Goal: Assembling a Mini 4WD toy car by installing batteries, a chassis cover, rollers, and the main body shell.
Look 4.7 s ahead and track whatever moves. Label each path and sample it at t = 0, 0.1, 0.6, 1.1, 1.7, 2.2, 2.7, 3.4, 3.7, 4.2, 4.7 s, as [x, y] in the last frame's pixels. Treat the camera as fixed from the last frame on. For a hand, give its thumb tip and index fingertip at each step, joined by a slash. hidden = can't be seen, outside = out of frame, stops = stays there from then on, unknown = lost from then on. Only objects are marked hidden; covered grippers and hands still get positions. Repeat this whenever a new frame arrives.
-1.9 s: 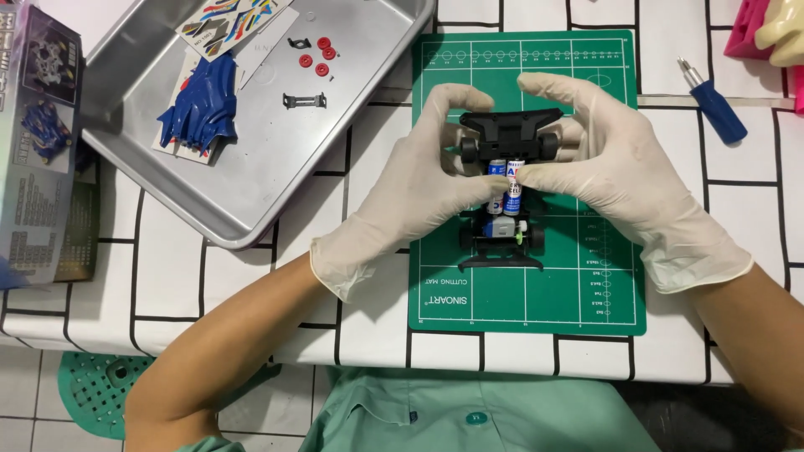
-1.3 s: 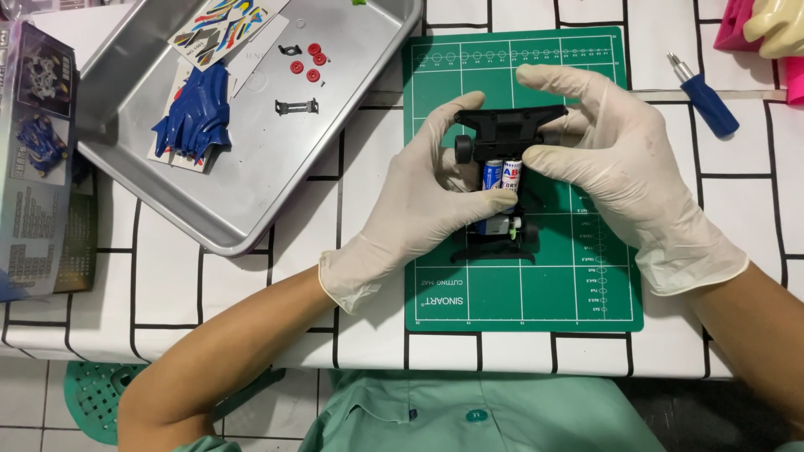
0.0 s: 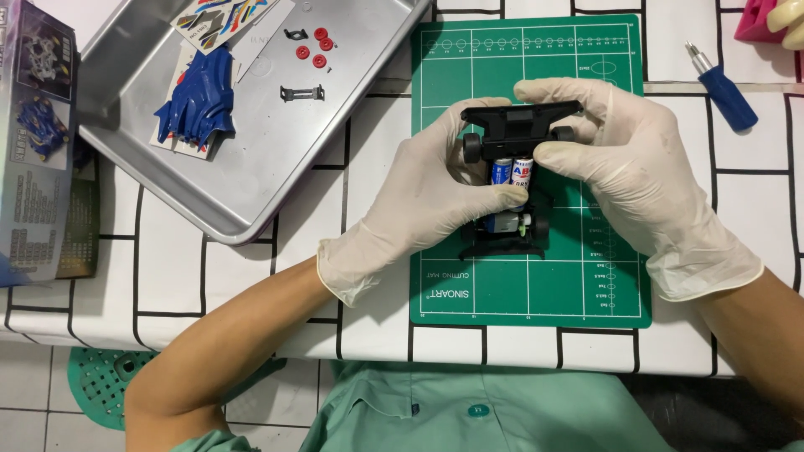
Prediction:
black toy car chassis: [510, 181] [510, 181] [512, 181] [518, 184] [515, 184] [513, 184] [511, 185] [511, 185] [513, 187] [518, 193] [521, 195]
pair of blue and white AA batteries: [510, 178] [511, 178] [512, 177] [518, 180] [515, 180] [513, 180] [511, 181] [511, 183] [513, 183] [519, 189] [521, 192]
left hand: [527, 197]/[509, 112] [527, 196]/[510, 112] [528, 198]/[514, 116] [535, 198]/[517, 138] [530, 198]/[515, 138] [531, 199]/[513, 136] [527, 200]/[513, 140] [529, 201]/[510, 142] [531, 203]/[514, 141] [534, 207]/[517, 155] [534, 211]/[517, 159]
right hand: [535, 154]/[529, 90] [534, 153]/[529, 91] [535, 151]/[524, 94] [537, 146]/[513, 104] [536, 146]/[521, 108] [537, 148]/[532, 117] [537, 150]/[533, 120] [536, 151]/[531, 122] [536, 150]/[526, 124] [539, 158]/[523, 128] [540, 161]/[525, 131]

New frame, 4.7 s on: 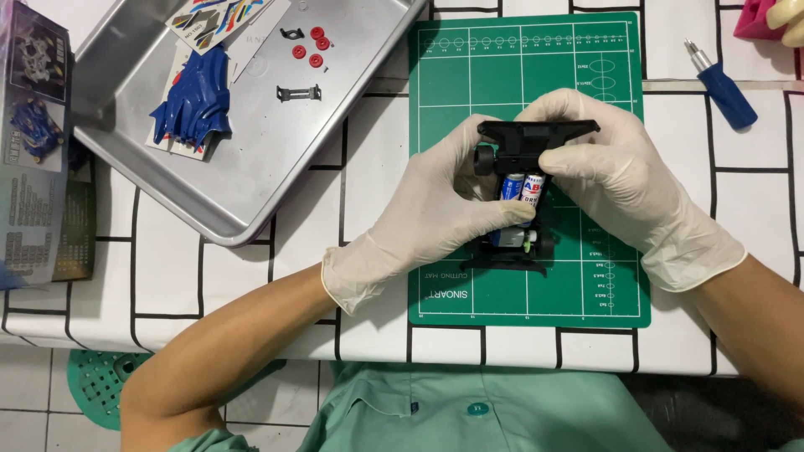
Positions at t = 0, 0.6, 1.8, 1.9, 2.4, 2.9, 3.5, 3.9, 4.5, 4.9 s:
black toy car chassis: [520, 195] [514, 187] [510, 183] [509, 183] [511, 184] [510, 184] [518, 188] [516, 188] [495, 165] [489, 170]
pair of blue and white AA batteries: [520, 192] [516, 184] [511, 180] [510, 179] [509, 180] [509, 180] [516, 186] [516, 186] [494, 157] [488, 161]
left hand: [533, 211]/[517, 159] [532, 203]/[512, 142] [526, 201]/[507, 144] [526, 199]/[507, 143] [527, 199]/[506, 144] [527, 199]/[507, 143] [531, 206]/[514, 149] [530, 206]/[514, 149] [510, 166]/[483, 107] [478, 138]/[459, 71]
right hand: [539, 161]/[524, 130] [537, 150]/[528, 113] [534, 152]/[532, 114] [533, 151]/[532, 114] [534, 151]/[532, 115] [533, 150]/[529, 117] [539, 155]/[525, 118] [538, 155]/[523, 116] [546, 114]/[529, 103] [527, 129]/[533, 74]

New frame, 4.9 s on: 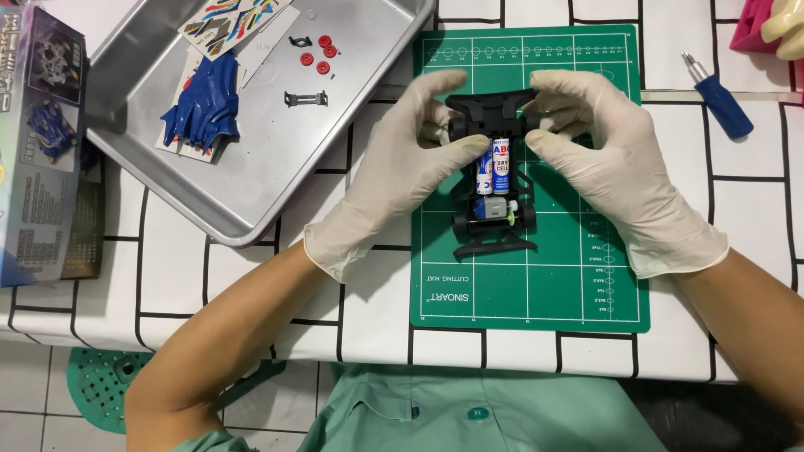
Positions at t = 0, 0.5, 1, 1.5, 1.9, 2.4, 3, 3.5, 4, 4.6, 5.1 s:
left hand: [482, 144]/[465, 79] [468, 143]/[460, 101] [483, 189]/[475, 139] [480, 194]/[478, 137] [478, 192]/[474, 145] [473, 177]/[452, 169] [481, 201]/[461, 149] [479, 182]/[464, 169] [486, 153]/[504, 145] [500, 170]/[517, 138] [501, 166]/[514, 140]
right hand: [531, 136]/[536, 83] [490, 179]/[496, 127] [489, 189]/[483, 132] [495, 188]/[488, 122] [489, 175]/[490, 130] [497, 173]/[495, 129] [498, 172]/[507, 126] [501, 171]/[505, 126] [503, 164]/[516, 131] [502, 159]/[521, 127] [500, 160]/[520, 125]

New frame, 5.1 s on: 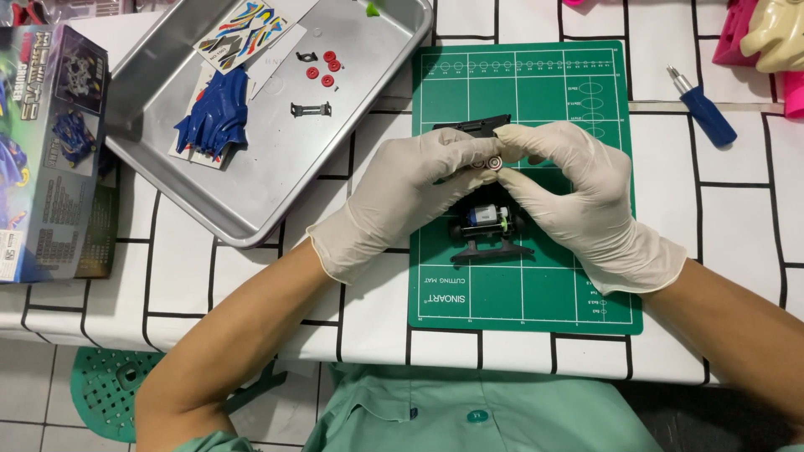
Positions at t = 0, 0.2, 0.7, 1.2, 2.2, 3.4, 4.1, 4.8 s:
pair of blue and white AA batteries: [489, 163] [483, 154] [402, 73] [360, 34] [386, 35] hidden [390, 44] [386, 41]
left hand: [492, 172]/[505, 147] [489, 167]/[494, 142] [399, 59]/[390, 33] [355, 30]/[352, 16] [389, 44]/[385, 32] [382, 46]/[408, 45] [369, 51]/[397, 37] [300, 92]/[291, 78]
right hand: [491, 165]/[508, 132] [515, 154]/[507, 130] [497, 166]/[486, 164] [500, 168]/[484, 165] stops

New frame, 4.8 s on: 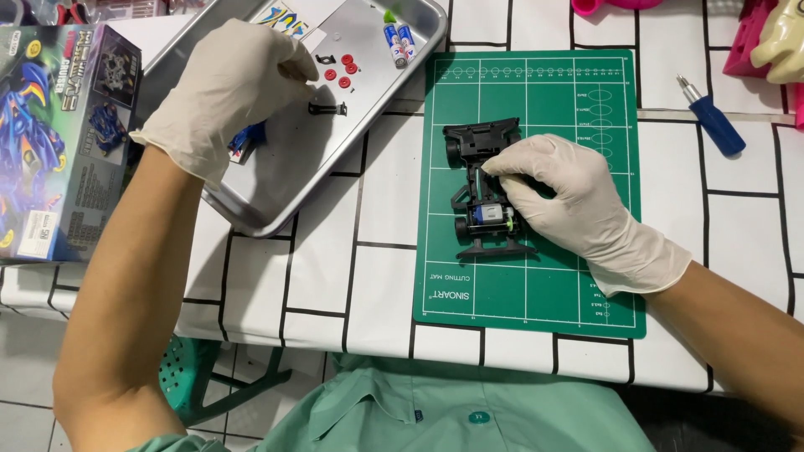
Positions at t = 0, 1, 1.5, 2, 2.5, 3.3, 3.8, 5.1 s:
black plastic battery retaining clip: [328, 109] [389, 91] [476, 160] [487, 167] [480, 167] stops
left hand: [316, 91]/[308, 78] [357, 96]/[368, 94] [455, 151]/[467, 156] [457, 166]/[477, 169] [452, 149]/[467, 146] [466, 197]/[477, 161] stops
right hand: [502, 170]/[489, 169] [512, 158]/[499, 154] [499, 166]/[501, 157] [498, 159]/[503, 156] [500, 162]/[493, 164] [496, 165]/[490, 168] [497, 163]/[490, 168] [515, 158]/[490, 168]

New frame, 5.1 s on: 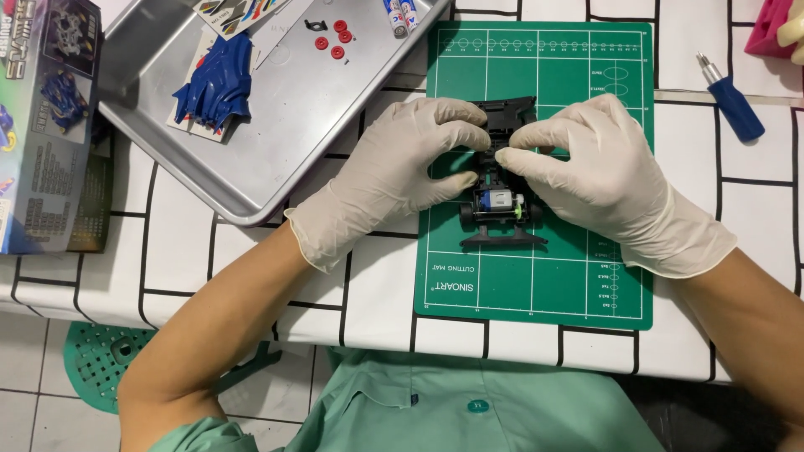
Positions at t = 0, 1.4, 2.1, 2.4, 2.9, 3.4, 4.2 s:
left hand: [475, 177]/[483, 147] [477, 175]/[491, 153] [473, 174]/[495, 149] [472, 178]/[490, 157] [474, 175]/[490, 153] [474, 175]/[494, 150] [476, 164]/[497, 157]
right hand: [529, 142]/[503, 153] [559, 131]/[512, 150] [574, 133]/[523, 138] [556, 139]/[515, 155] [561, 141]/[517, 144] [534, 144]/[515, 150] [559, 151]/[508, 149]

